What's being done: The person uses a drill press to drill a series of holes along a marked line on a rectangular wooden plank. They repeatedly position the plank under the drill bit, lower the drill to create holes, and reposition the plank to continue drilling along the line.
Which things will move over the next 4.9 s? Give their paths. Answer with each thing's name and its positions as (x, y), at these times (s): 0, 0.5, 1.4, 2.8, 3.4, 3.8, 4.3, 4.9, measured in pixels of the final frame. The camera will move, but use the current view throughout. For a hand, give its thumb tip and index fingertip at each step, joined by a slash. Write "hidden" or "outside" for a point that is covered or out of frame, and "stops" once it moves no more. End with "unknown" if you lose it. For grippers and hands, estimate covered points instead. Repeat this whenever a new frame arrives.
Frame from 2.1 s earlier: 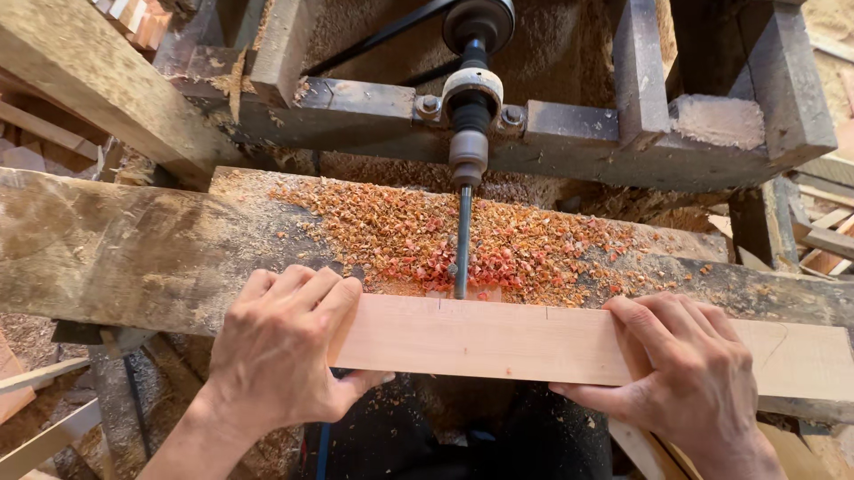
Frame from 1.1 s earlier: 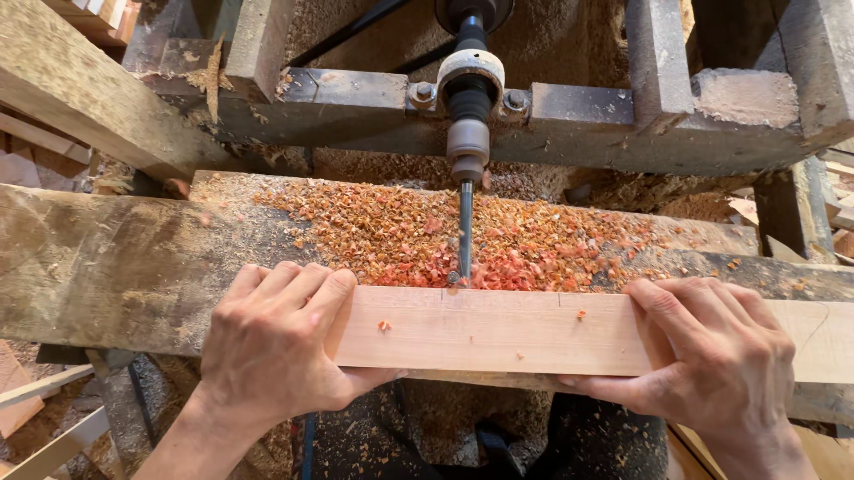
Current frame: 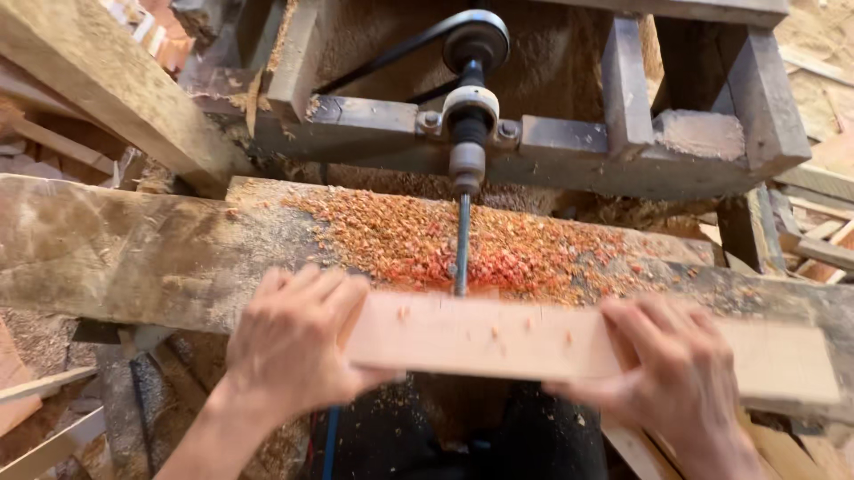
pale rectangular wooden plank: (528, 341) (518, 364) (522, 339) (526, 318) (517, 361) (517, 354) (510, 346) (513, 340)
left hand: (401, 370)/(357, 301) (386, 363)/(347, 314) (398, 373)/(352, 293) (407, 353)/(353, 282) (385, 363)/(340, 312) (380, 358)/(344, 302) (381, 372)/(339, 297) (374, 368)/(336, 290)
right hand: (555, 383)/(604, 314) (564, 395)/(622, 339) (546, 385)/(600, 310) (534, 366)/(599, 301) (547, 382)/(612, 338) (542, 380)/(605, 328) (535, 382)/(592, 314) (531, 383)/(592, 308)

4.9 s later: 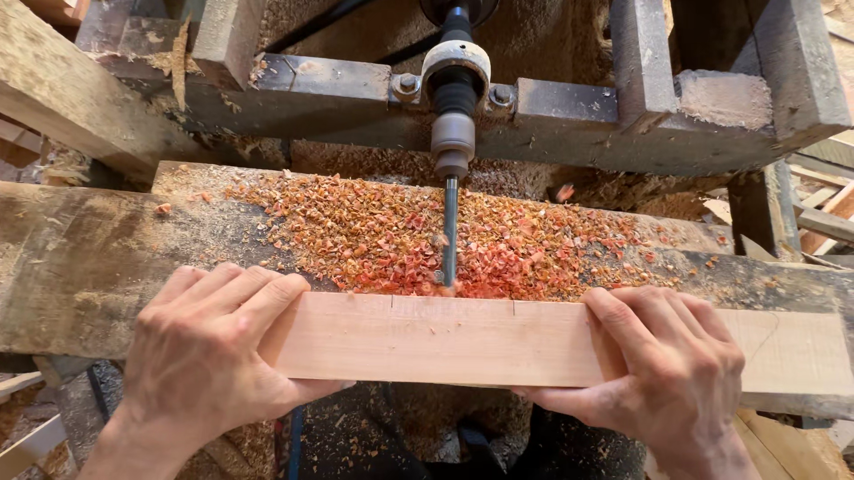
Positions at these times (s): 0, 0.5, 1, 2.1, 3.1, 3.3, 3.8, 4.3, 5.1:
pale rectangular wooden plank: (504, 343) (502, 326) (501, 336) (492, 351) (489, 333) (488, 327) (488, 313) (490, 313) (485, 364)
left hand: (345, 381)/(295, 291) (351, 371)/(302, 272) (361, 372)/(307, 279) (341, 378)/(286, 297) (332, 375)/(289, 286) (336, 368)/(286, 286) (333, 350)/(289, 280) (325, 345)/(296, 275) (333, 367)/(274, 304)
right hand: (525, 388)/(594, 303) (523, 369)/(598, 289) (518, 366)/(585, 292) (511, 381)/(583, 317) (509, 370)/(586, 292) (515, 370)/(586, 287) (514, 366)/(588, 303) (502, 370)/(575, 289) (509, 390)/(588, 330)

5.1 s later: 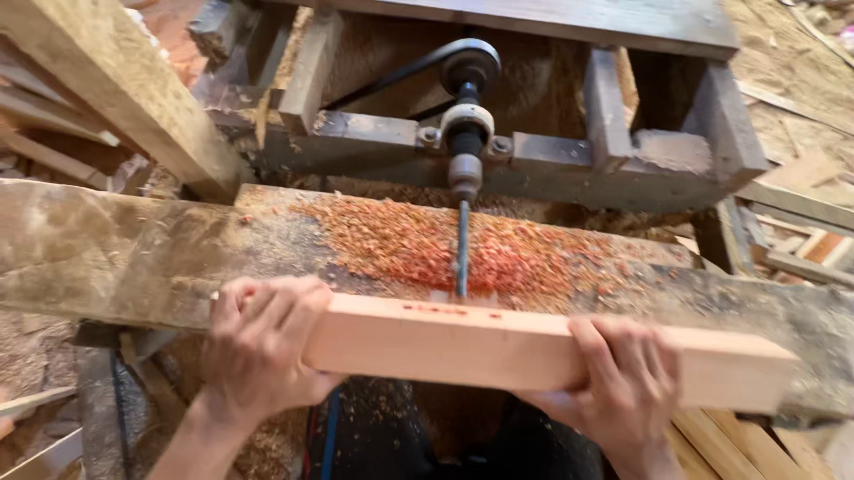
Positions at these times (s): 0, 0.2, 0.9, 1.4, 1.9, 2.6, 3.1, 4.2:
pale rectangular wooden plank: (491, 349) (490, 354) (483, 331) (481, 334) (482, 326) (479, 305) (484, 301) (487, 294)
left hand: (366, 351)/(324, 294) (359, 355)/(319, 306) (361, 368)/(326, 287) (351, 364)/(325, 288) (351, 347)/(331, 269) (365, 327)/(329, 268) (349, 310)/(314, 278) (367, 314)/(322, 273)
right hand: (511, 377)/(574, 324) (516, 379)/(579, 334) (500, 375)/(556, 301) (501, 377)/(560, 302) (501, 368)/(562, 300) (490, 348)/(552, 293) (498, 342)/(559, 285) (492, 338)/(553, 292)

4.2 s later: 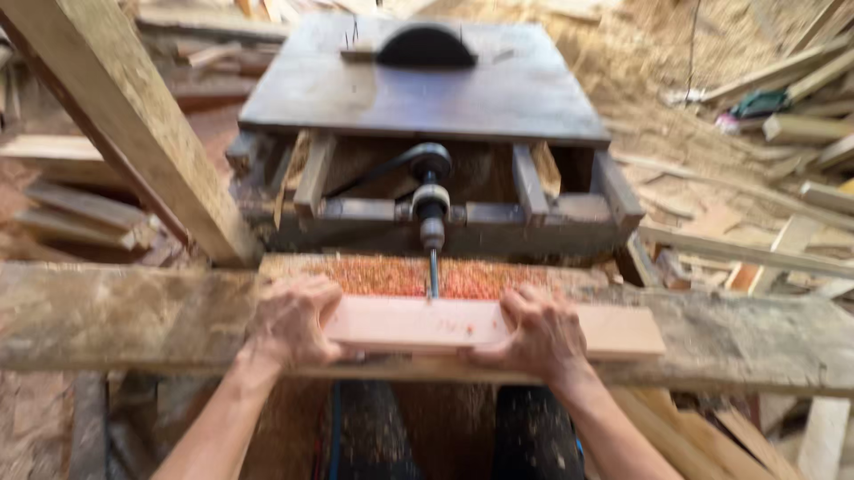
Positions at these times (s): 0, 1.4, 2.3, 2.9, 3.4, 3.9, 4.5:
pale rectangular wooden plank: (456, 323) (447, 365) (447, 355) (449, 349) (447, 348) (447, 347) (449, 341)
left hand: (364, 350)/(326, 319) (338, 379)/(317, 337) (353, 391)/(325, 331) (355, 385)/(326, 326) (356, 383)/(326, 325) (358, 376)/(326, 322) (356, 372)/(325, 320)
right hand: (464, 356)/(507, 317) (467, 385)/(508, 340) (466, 392)/(500, 331) (463, 384)/(501, 327) (469, 382)/(502, 323) (471, 382)/(506, 325) (468, 377)/(506, 317)

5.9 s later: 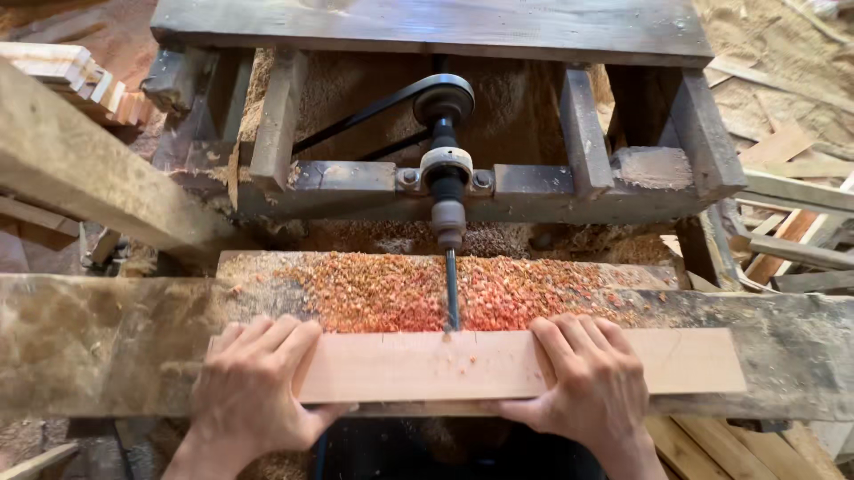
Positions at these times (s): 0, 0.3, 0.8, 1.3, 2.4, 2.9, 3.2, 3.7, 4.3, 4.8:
pale rectangular wooden plank: (470, 365) (478, 351) (471, 360) (472, 407) (462, 368) (461, 365) (458, 357) (455, 356) (465, 364) (470, 369)
left hand: (348, 405)/(316, 334) (363, 396)/(326, 316) (367, 404)/(326, 327) (350, 413)/(310, 381) (355, 365)/(316, 296) (352, 366)/(321, 283) (368, 388)/(311, 323) (375, 416)/(307, 356) (373, 397)/(311, 334) (367, 377)/(314, 319)
right hand: (487, 403)/(541, 337) (482, 396)/(535, 325) (485, 403)/(534, 339) (502, 422)/(550, 387) (476, 412)/(516, 339) (469, 412)/(516, 343) (484, 400)/(513, 328) (489, 399)/(523, 315) (495, 399)/(537, 345) (497, 398)/(536, 345)

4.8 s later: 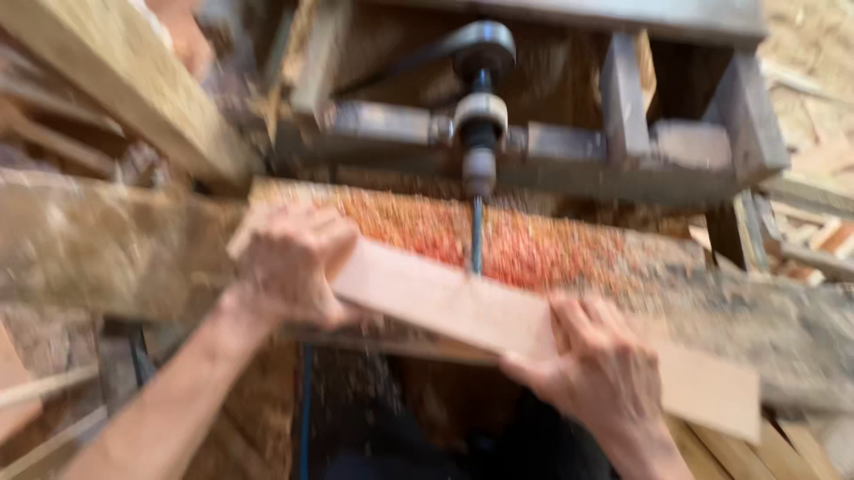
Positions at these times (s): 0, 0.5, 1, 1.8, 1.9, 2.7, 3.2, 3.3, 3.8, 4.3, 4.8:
pale rectangular wooden plank: (486, 317) (497, 328) (500, 327) (516, 319) (519, 333) (521, 330) (523, 318) (533, 341) (544, 329) (549, 319) (551, 323)
left hand: (385, 313)/(338, 254) (403, 326)/(349, 260) (406, 331)/(351, 270) (414, 336)/(360, 274) (422, 331)/(368, 261) (406, 331)/(370, 261) (415, 345)/(355, 277) (414, 348)/(360, 279) (424, 341)/(363, 278) (426, 339)/(372, 278) (437, 338)/(376, 277)
right hand: (509, 349)/(554, 302) (513, 357)/(567, 296) (524, 368)/(574, 320) (524, 359)/(582, 323) (530, 368)/(583, 315) (527, 376)/(583, 322) (545, 361)/(587, 308) (539, 374)/(589, 304) (551, 370)/(602, 318) (562, 362)/(613, 306) (560, 372)/(606, 305)

